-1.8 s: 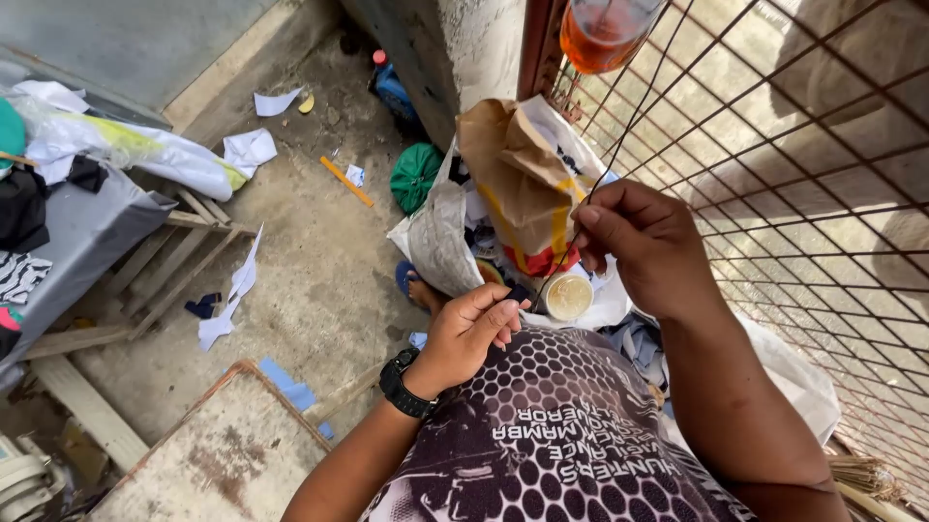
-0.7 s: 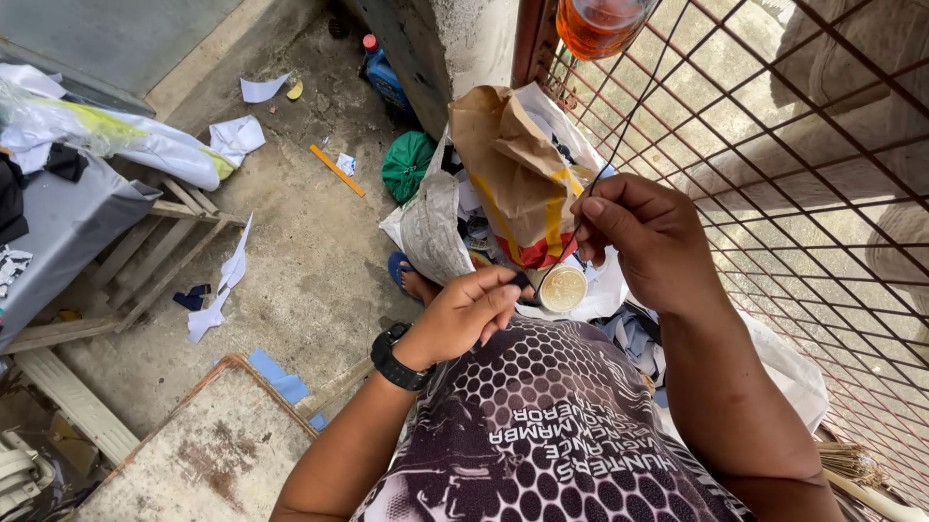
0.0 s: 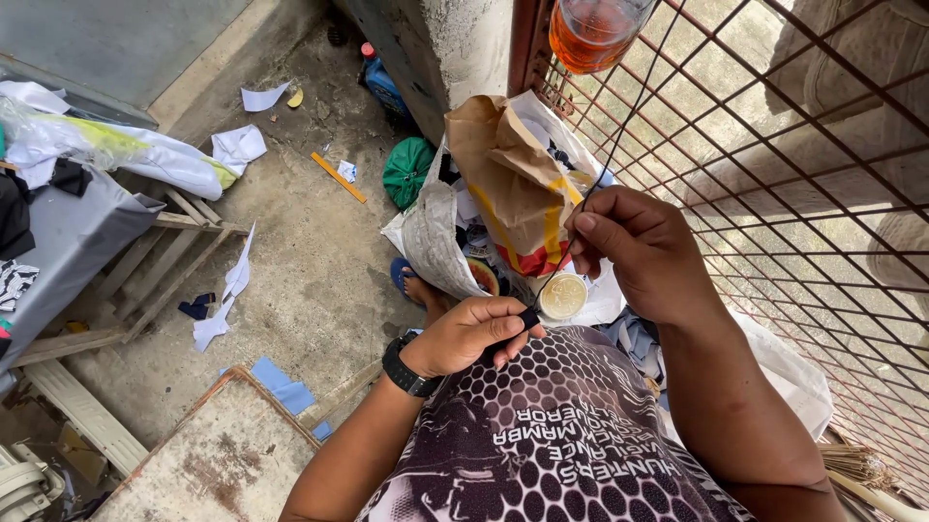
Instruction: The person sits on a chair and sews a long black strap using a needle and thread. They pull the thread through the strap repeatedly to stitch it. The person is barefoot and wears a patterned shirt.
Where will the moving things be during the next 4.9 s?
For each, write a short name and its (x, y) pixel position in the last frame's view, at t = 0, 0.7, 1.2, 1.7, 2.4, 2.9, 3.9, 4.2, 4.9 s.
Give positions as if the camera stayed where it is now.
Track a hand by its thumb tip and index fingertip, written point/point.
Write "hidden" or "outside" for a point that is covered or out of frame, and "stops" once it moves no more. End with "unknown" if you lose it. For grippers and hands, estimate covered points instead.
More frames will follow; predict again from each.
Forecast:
long black fabric strap: (528, 316) (558, 268) (625, 214) (616, 194) (637, 181) (647, 156) (629, 169) (635, 167) (639, 178)
thin dark wire needle: (613, 151) (627, 112) hidden hidden hidden hidden hidden hidden hidden
left hand: (521, 320)/(541, 331) (596, 188)/(614, 211) (605, 203)/(630, 205) (607, 236)/(633, 252) (628, 220)/(651, 240) (638, 190)/(664, 209) (687, 73)/(689, 111) outside/(748, 40) outside/(753, 23)
right hand: (583, 218)/(574, 233) (654, 191)/(618, 197) (656, 125)/(644, 142) (680, 95)/(659, 133) outside outside outside outside outside/(752, 11)

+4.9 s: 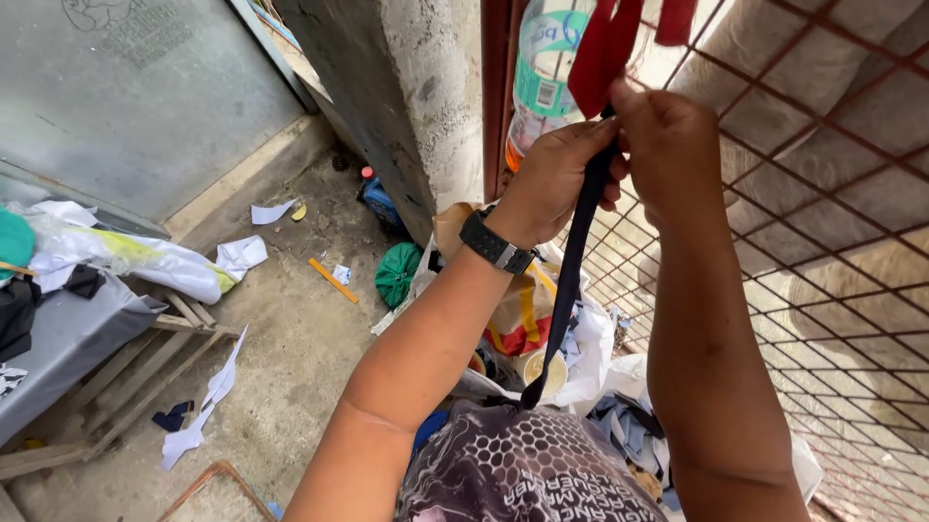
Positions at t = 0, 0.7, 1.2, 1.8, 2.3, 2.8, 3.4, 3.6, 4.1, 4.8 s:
long black fabric strap: (575, 246) (567, 244) (571, 250) (573, 237) (591, 235) (579, 237) (572, 227) (586, 223) (567, 241) (565, 249)
left hand: (614, 120)/(629, 149) (580, 189)/(599, 220) (599, 153)/(604, 186) (609, 126)/(627, 151) (590, 256)/(582, 271) (586, 208)/(588, 222) (597, 153)/(599, 163) (610, 145)/(593, 169) (571, 295)/(554, 290) (568, 296)/(556, 310)
right hand: (615, 83)/(621, 143) (636, 90)/(609, 119) (605, 121)/(597, 144) (608, 170)/(596, 190) (602, 153)/(615, 194) (599, 127)/(590, 149) (616, 132)/(606, 150) (600, 206)/(594, 217) (577, 210)/(574, 227) (689, 298)/(723, 255)

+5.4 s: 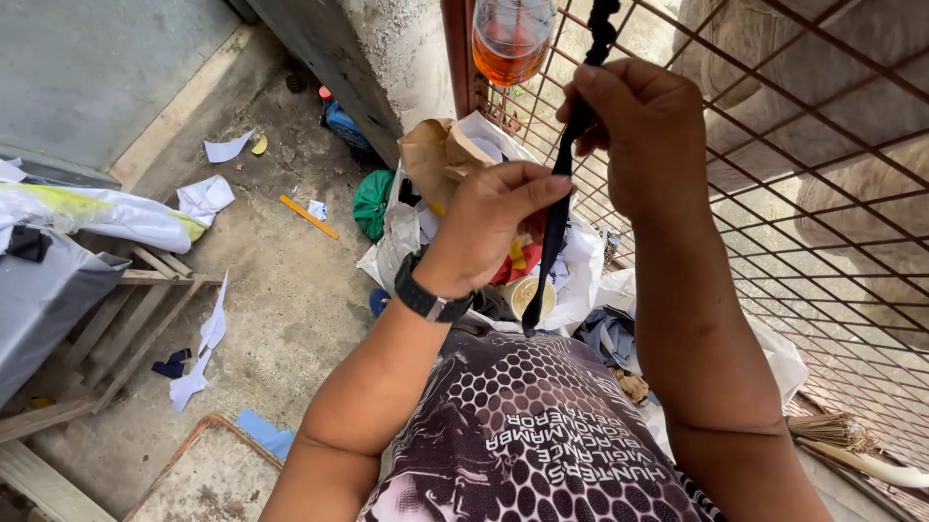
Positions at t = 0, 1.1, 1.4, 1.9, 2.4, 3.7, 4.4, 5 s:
long black fabric strap: (563, 162) (583, 132) (566, 156) (576, 136) (585, 157) (574, 160) (587, 123) (598, 112)
left hand: (562, 188)/(562, 188) (580, 247)/(557, 234) (564, 259)/(556, 253) (570, 223)/(572, 238) (573, 201)/(579, 211) (564, 242)/(554, 257) (564, 232)/(566, 242) (579, 180)/(584, 195)
right hand: (582, 74)/(571, 101) (578, 143)/(577, 165) (569, 102)/(562, 132) (573, 150)/(548, 167) (578, 112)/(592, 135) (586, 35)/(567, 68) (565, 146)/(558, 154) (563, 117)/(561, 150)

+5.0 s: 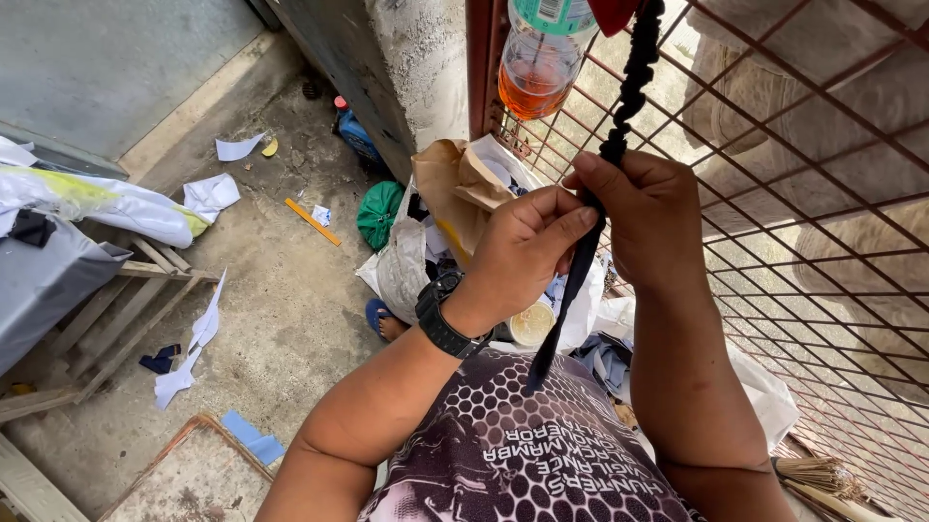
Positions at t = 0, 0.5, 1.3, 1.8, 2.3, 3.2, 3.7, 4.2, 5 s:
long black fabric strap: (613, 152) (604, 188) (576, 201) (566, 216) (567, 260) (572, 244) (579, 227) (572, 229) (539, 226)
left hand: (591, 215)/(595, 229) (592, 211)/(586, 193) (553, 321)/(550, 328) (544, 315)/(542, 321) (547, 322)/(542, 330) (554, 355)/(553, 355) (557, 332)/(565, 336) (536, 335)/(543, 318) (496, 334)/(494, 324)
right hand: (579, 154)/(575, 185) (576, 267)/(577, 292) (569, 340)/(562, 326) unknown

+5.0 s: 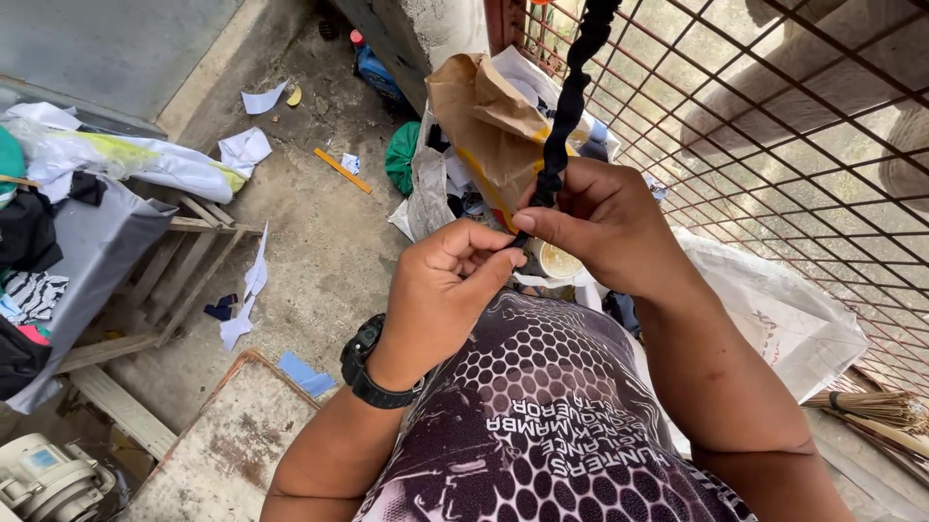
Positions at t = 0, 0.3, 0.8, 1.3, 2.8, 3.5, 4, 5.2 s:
long black fabric strap: (565, 123) (566, 126) (621, 150) (629, 171) (566, 127) (538, 157) (540, 156) (542, 147)
left hand: (517, 252)/(515, 242) (499, 247)/(514, 244) (566, 294)/(572, 296) (576, 304)/(587, 305) (502, 298)/(488, 312) (472, 280)/(476, 309) (472, 280)/(476, 310) (473, 289)/(486, 316)
right hand: (521, 215)/(523, 209) (523, 215)/(523, 208) (581, 233)/(580, 229) (595, 242)/(592, 241) (526, 246)/(526, 254) (467, 305)/(474, 282) (482, 299)/(488, 285) (492, 296)/(494, 283)

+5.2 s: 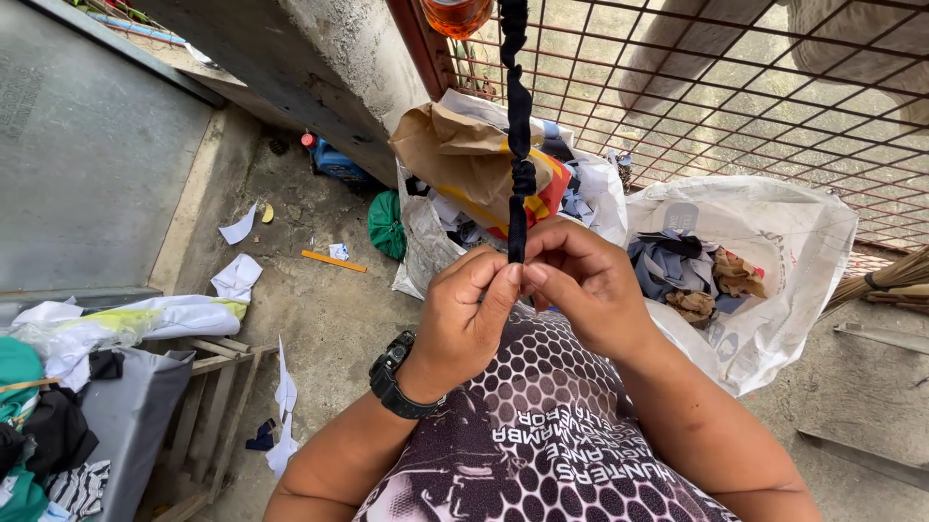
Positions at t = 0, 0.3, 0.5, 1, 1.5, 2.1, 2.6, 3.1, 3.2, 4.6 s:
long black fabric strap: (520, 128) (511, 122) (512, 119) (516, 117) (531, 112) (536, 108) (537, 108) (543, 111) (545, 109) (534, 106)
left hand: (513, 261)/(532, 283) (503, 266)/(523, 288) (497, 263)/(513, 282) (509, 265)/(516, 281) (516, 260)/(528, 266) (532, 256)/(540, 268) (530, 263)/(533, 273) (546, 269)/(546, 281) (547, 268)/(550, 282) (547, 257)/(548, 271)
right hand: (528, 268)/(524, 259) (512, 236)/(512, 246) (497, 234)/(507, 243) (515, 250)/(524, 253) (528, 237)/(531, 247) (528, 239)/(533, 249) (525, 238)/(535, 249) (554, 264)/(546, 259) (555, 261)/(549, 258) (542, 243)/(543, 246)

